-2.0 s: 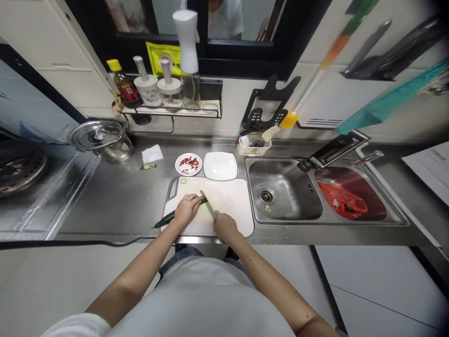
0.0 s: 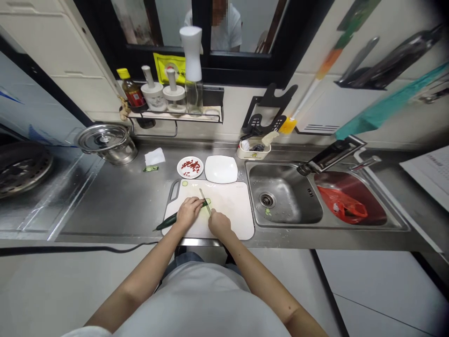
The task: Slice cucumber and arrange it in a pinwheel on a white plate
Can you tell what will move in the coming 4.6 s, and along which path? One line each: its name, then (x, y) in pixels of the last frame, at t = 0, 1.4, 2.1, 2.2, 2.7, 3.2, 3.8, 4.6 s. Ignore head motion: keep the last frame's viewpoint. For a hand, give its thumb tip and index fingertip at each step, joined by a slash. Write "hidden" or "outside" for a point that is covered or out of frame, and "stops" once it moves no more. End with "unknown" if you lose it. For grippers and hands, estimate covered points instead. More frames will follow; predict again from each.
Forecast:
kitchen knife with black handle: (209, 210) (214, 220) (214, 222) (215, 222) (218, 229) (228, 224) (229, 221) (229, 219)
thin cucumber slice: (208, 200) (208, 200) (208, 200) (208, 200) (208, 200) (208, 200) (208, 201) (187, 185)
left hand: (202, 204)/(205, 201) (202, 204)/(205, 201) (202, 204)/(205, 202) (203, 204)/(205, 202) (202, 204)/(205, 202) (205, 205)/(205, 199) (209, 200)/(208, 200) (187, 185)/(185, 183)
right hand: (214, 216)/(212, 215) (220, 228)/(218, 226) (220, 229)/(218, 227) (221, 232)/(219, 230) (225, 240)/(223, 237) (232, 232)/(230, 232) (232, 228)/(230, 230) (233, 226)/(230, 228)

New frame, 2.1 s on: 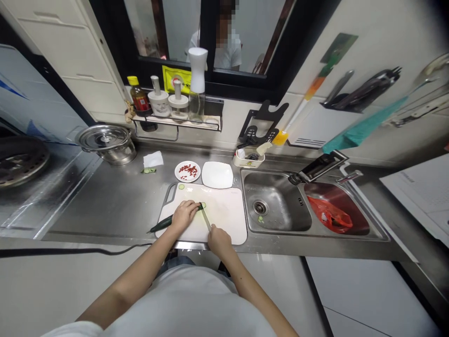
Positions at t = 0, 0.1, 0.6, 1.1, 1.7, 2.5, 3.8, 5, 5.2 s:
kitchen knife with black handle: (208, 225) (209, 226) (212, 232) (222, 228) (222, 225) (223, 223) (215, 217) (209, 218) (209, 219)
thin cucumber slice: (203, 205) (203, 205) (203, 205) (203, 205) (203, 204) (183, 188) stops
left hand: (198, 207)/(201, 205) (198, 207)/(200, 205) (197, 207)/(200, 205) (200, 208)/(201, 203) (204, 204)/(204, 203) (183, 188)/(182, 186) (196, 205)/(197, 203) stops
right hand: (213, 232)/(211, 231) (215, 236)/(213, 234) (219, 243)/(216, 241) (225, 235)/(224, 235) (226, 232)/(224, 234) (226, 230)/(223, 231) (218, 224)/(217, 226) (214, 226)/(212, 226) (215, 227)/(212, 228)

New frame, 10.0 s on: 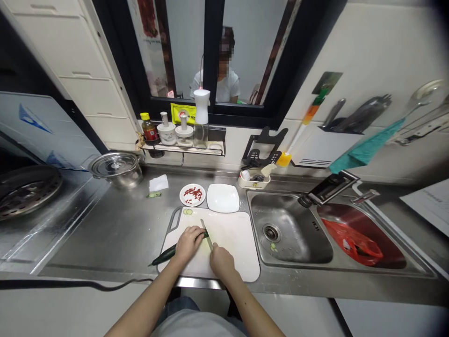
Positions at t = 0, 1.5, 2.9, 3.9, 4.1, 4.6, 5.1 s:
kitchen knife with black handle: (210, 242) (211, 241) (225, 250) (233, 251) (233, 250) stops
thin cucumber slice: hidden hidden (200, 232) (192, 215) stops
left hand: (203, 234)/(206, 232) (202, 235)/(206, 232) (205, 232)/(203, 229) (192, 215)/(190, 214) stops
right hand: (216, 251)/(214, 250) (217, 248)/(215, 248) (236, 259)/(231, 244) (242, 261)/(238, 249) (242, 261)/(238, 249) (240, 258)/(237, 247) (239, 257)/(236, 248)

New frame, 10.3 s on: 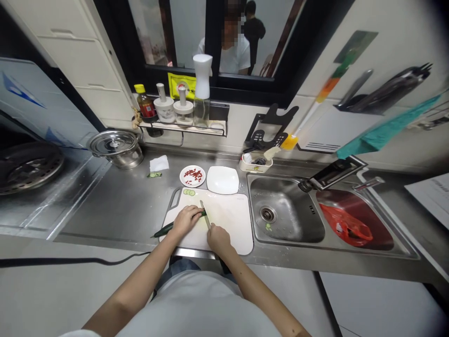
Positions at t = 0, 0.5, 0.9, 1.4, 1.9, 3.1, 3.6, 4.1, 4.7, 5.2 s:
kitchen knife with black handle: (208, 221) (207, 220) (207, 219) (208, 224) (208, 220) (212, 232) (222, 225) (225, 226) (226, 228) (229, 228)
thin cucumber slice: hidden hidden hidden hidden hidden hidden hidden (209, 213) (206, 210) (194, 195)
left hand: (200, 213)/(204, 211) (201, 213)/(204, 210) (201, 214)/(204, 211) (201, 214)/(204, 211) (201, 214)/(204, 211) (201, 214)/(204, 211) (197, 211)/(200, 207) (210, 214)/(210, 208) (207, 208)/(207, 208) (194, 196)/(194, 193)
right hand: (213, 230)/(211, 230) (213, 229)/(211, 229) (212, 228)/(211, 228) (213, 233)/(212, 233) (212, 230)/(211, 230) (219, 242)/(216, 242) (229, 234)/(226, 228) (231, 233)/(228, 219) (233, 238)/(231, 224) (236, 238)/(234, 227)

